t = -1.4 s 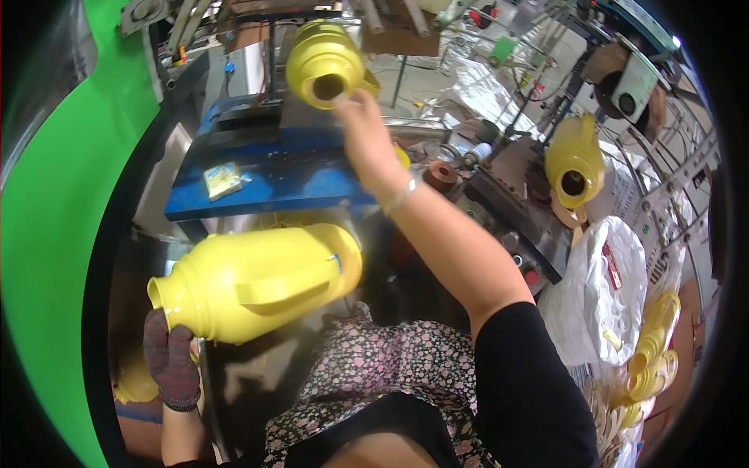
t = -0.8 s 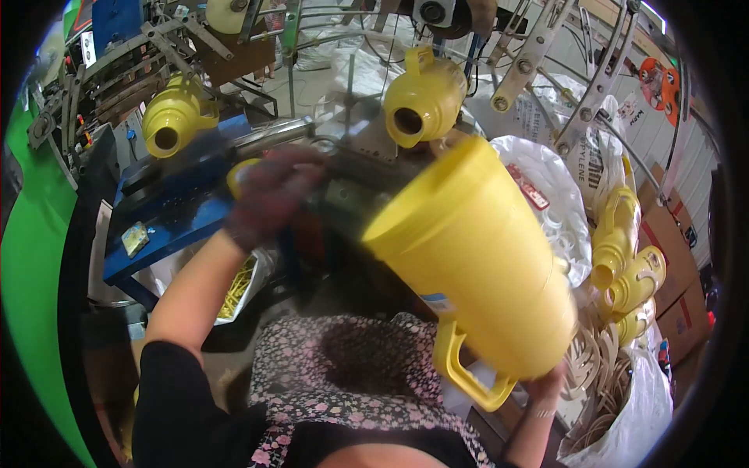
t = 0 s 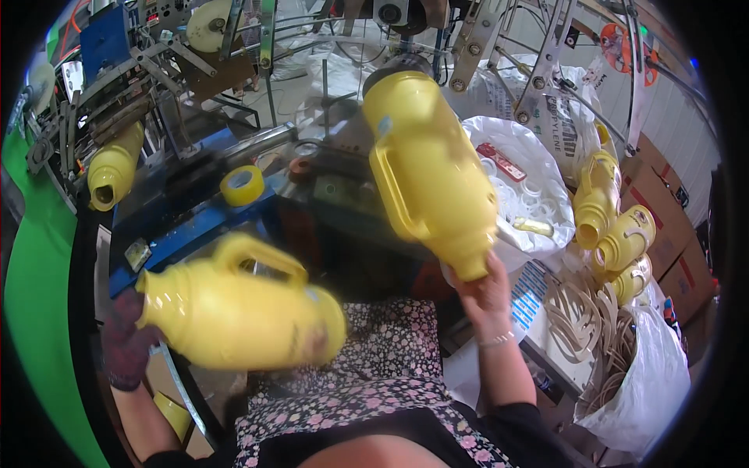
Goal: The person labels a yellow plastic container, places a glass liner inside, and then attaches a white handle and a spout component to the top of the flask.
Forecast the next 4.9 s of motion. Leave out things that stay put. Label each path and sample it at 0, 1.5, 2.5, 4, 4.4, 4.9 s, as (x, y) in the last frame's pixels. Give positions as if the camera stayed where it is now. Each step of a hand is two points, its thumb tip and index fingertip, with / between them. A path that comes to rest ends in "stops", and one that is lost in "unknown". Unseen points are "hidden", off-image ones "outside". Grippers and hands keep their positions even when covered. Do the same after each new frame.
yellow plastic flask shell: (240, 314) (302, 334) (379, 327) (356, 324) (357, 326) (370, 319)
yellow plastic flask shell: (431, 173) (400, 94) stops
left hand: (162, 326)/(159, 296) (214, 340)/(215, 332) (288, 318)/(289, 295) (299, 281)/(306, 266) (300, 282)/(304, 270) (303, 262)/(309, 257)
right hand: (494, 257)/(473, 245) (417, 131)/(395, 133) (579, 356)/(581, 361) (378, 260)/(374, 264) (377, 266)/(377, 267) (426, 238)/(403, 229)

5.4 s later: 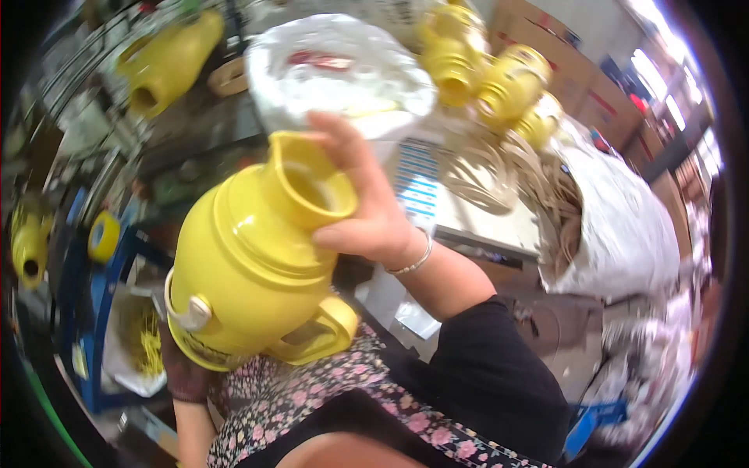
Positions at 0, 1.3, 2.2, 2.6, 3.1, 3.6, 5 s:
yellow plastic flask shell: (258, 263) hidden hidden (570, 123) stops
yellow plastic flask shell: outside outside outside outside (151, 382) (100, 364) (149, 348)
left hand: (167, 317)/(183, 295) (208, 395)/(201, 390) outside outside (134, 443)/(113, 425) (81, 412)/(81, 399) (178, 373)/(159, 358)
right hand: (302, 250)/(302, 125) (322, 279)/(319, 265) (308, 245)/(316, 239) (333, 231)/(334, 224) (193, 327)/(183, 318) (249, 314)/(205, 276) (216, 306)/(195, 277)

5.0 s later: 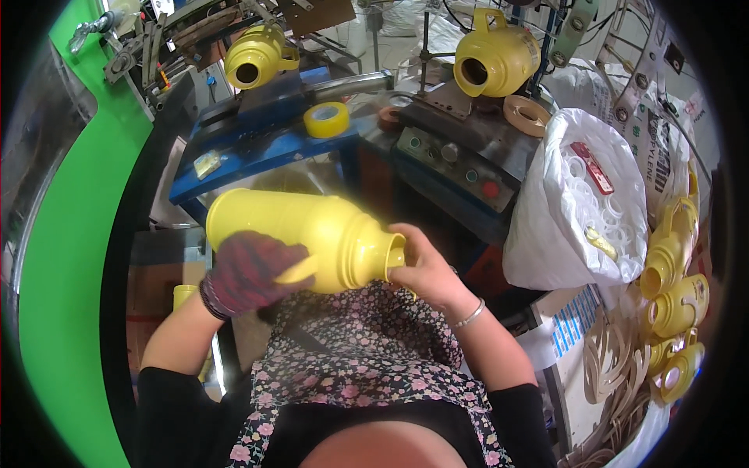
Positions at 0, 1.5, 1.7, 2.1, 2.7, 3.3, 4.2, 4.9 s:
yellow plastic flask shell: (304, 240) (248, 156) (252, 151) (378, 302) (403, 289) (400, 301) (377, 249) (460, 257)
white plastic spout ring: hidden hidden (602, 203) (601, 167) (418, 285) (377, 229) (346, 188) hidden
left hand: (301, 276)/(302, 254) (206, 194)/(198, 178) (188, 196)/(184, 173) (304, 316)/(316, 262) (388, 340)/(406, 280) (380, 352)/(397, 332) (314, 220)/(317, 201) (452, 343)/(460, 341)
right hand: (385, 267)/(387, 231) (577, 214)/(581, 223) (595, 201)/(595, 202) (608, 174)/(604, 173) (461, 306)/(453, 288) (449, 344)/(453, 333) (585, 373)/(585, 369) (551, 342)/(553, 339)

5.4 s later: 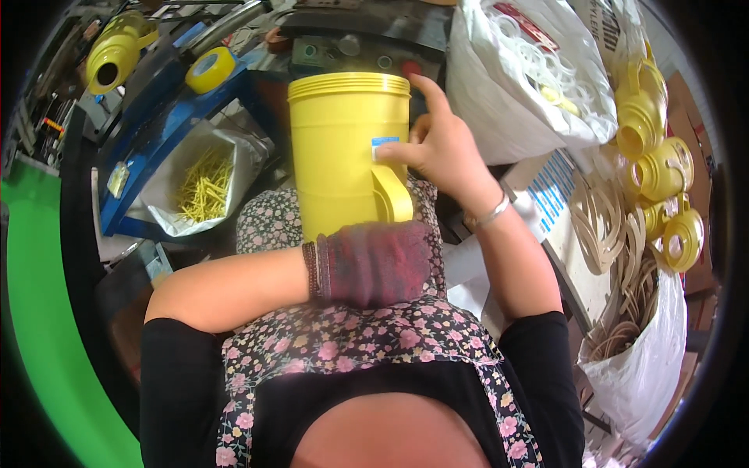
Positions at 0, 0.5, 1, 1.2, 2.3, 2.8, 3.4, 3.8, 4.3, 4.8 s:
yellow plastic flask shell: outside outside outside outside outside outside (177, 113) (227, 254) (199, 238) (217, 276)
yellow plastic flask shell: (117, 53) (117, 53) (84, 100) (70, 212) (125, 190) (430, 145) (459, 74) outside outside outside
yellow plastic flask shell: (350, 158) (274, 166) (243, 42) (142, 62) (78, 103) stops
left hand: (416, 232)/(404, 222) (239, 98)/(227, 61) (101, 142)/(91, 131) (75, 295)/(66, 287) (96, 256)/(83, 230) (321, 7)/outside (90, 192)/(86, 169) (183, 302)/(178, 287) (172, 277)/(158, 250) (186, 277)/(179, 249)
right hand: (397, 153)/(422, 86) (398, 205)/(398, 160) (391, 49)/(366, 57) (249, 35)/(242, 45) (156, 186)/(155, 42) (510, 252)/(490, 219) (523, 183)/(500, 164) outside outside unknown

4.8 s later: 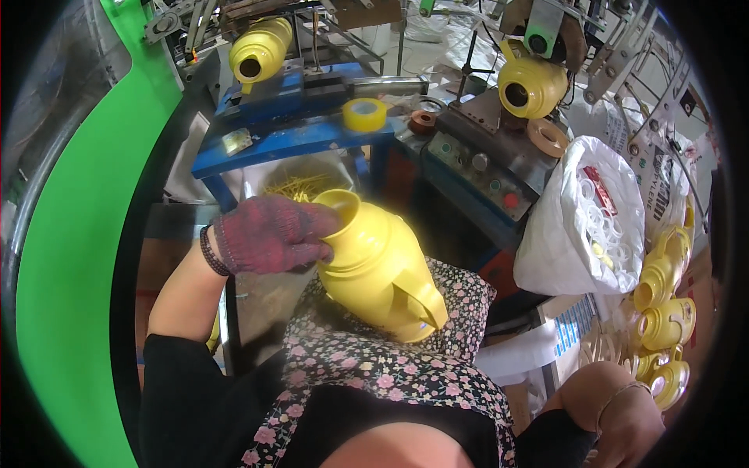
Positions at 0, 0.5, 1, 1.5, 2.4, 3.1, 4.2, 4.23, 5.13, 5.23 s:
yellow plastic flask shell: (377, 267) (380, 259) (421, 258) (433, 274) (411, 256) (441, 270) hidden hidden (665, 370) (665, 370)
cream curved carry handle: hidden hidden hidden (632, 334) (445, 128) (465, 131) hidden hidden (680, 356) (680, 356)
left hand: (326, 256)/(332, 233) (349, 200)/(362, 179) (421, 224)/(435, 210) (441, 260)/(464, 238) (409, 189)/(423, 188) (429, 206)/(426, 205) (508, 207)/(513, 191) (500, 199)/(505, 183) (383, 245)/(387, 227) (374, 241)/(376, 224)
right hand: (610, 432)/(592, 419) (538, 436)/(530, 417) (594, 367)/(595, 364) (641, 347)/(641, 351) (470, 216)/(466, 224) (500, 218)/(477, 211) unknown

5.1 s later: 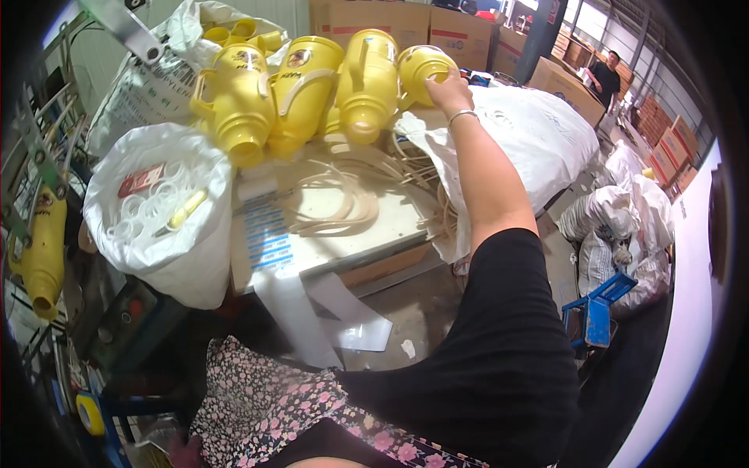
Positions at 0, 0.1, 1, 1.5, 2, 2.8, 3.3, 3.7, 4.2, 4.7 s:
yellow plastic flask shell: (426, 73) (422, 74) hidden hidden (401, 84) stops
yellow plastic flask shell: hidden hidden outside outside outside outside outside (189, 459) (183, 464) (199, 438)
white plastic spout ring: hidden hidden hidden hidden hidden hidden hidden hidden (132, 405) (176, 453)
left hand: (195, 437)/(179, 428) (194, 441)/(180, 434) outside outside unknown
right hand: (427, 79)/(449, 70) (429, 78)/(450, 66) (217, 307)/(220, 299) (202, 391)/(200, 388) (196, 463)/(166, 456) outside (145, 247)/(145, 240) (180, 203)/(188, 193) (157, 412)/(149, 413) (192, 436)/(179, 445)

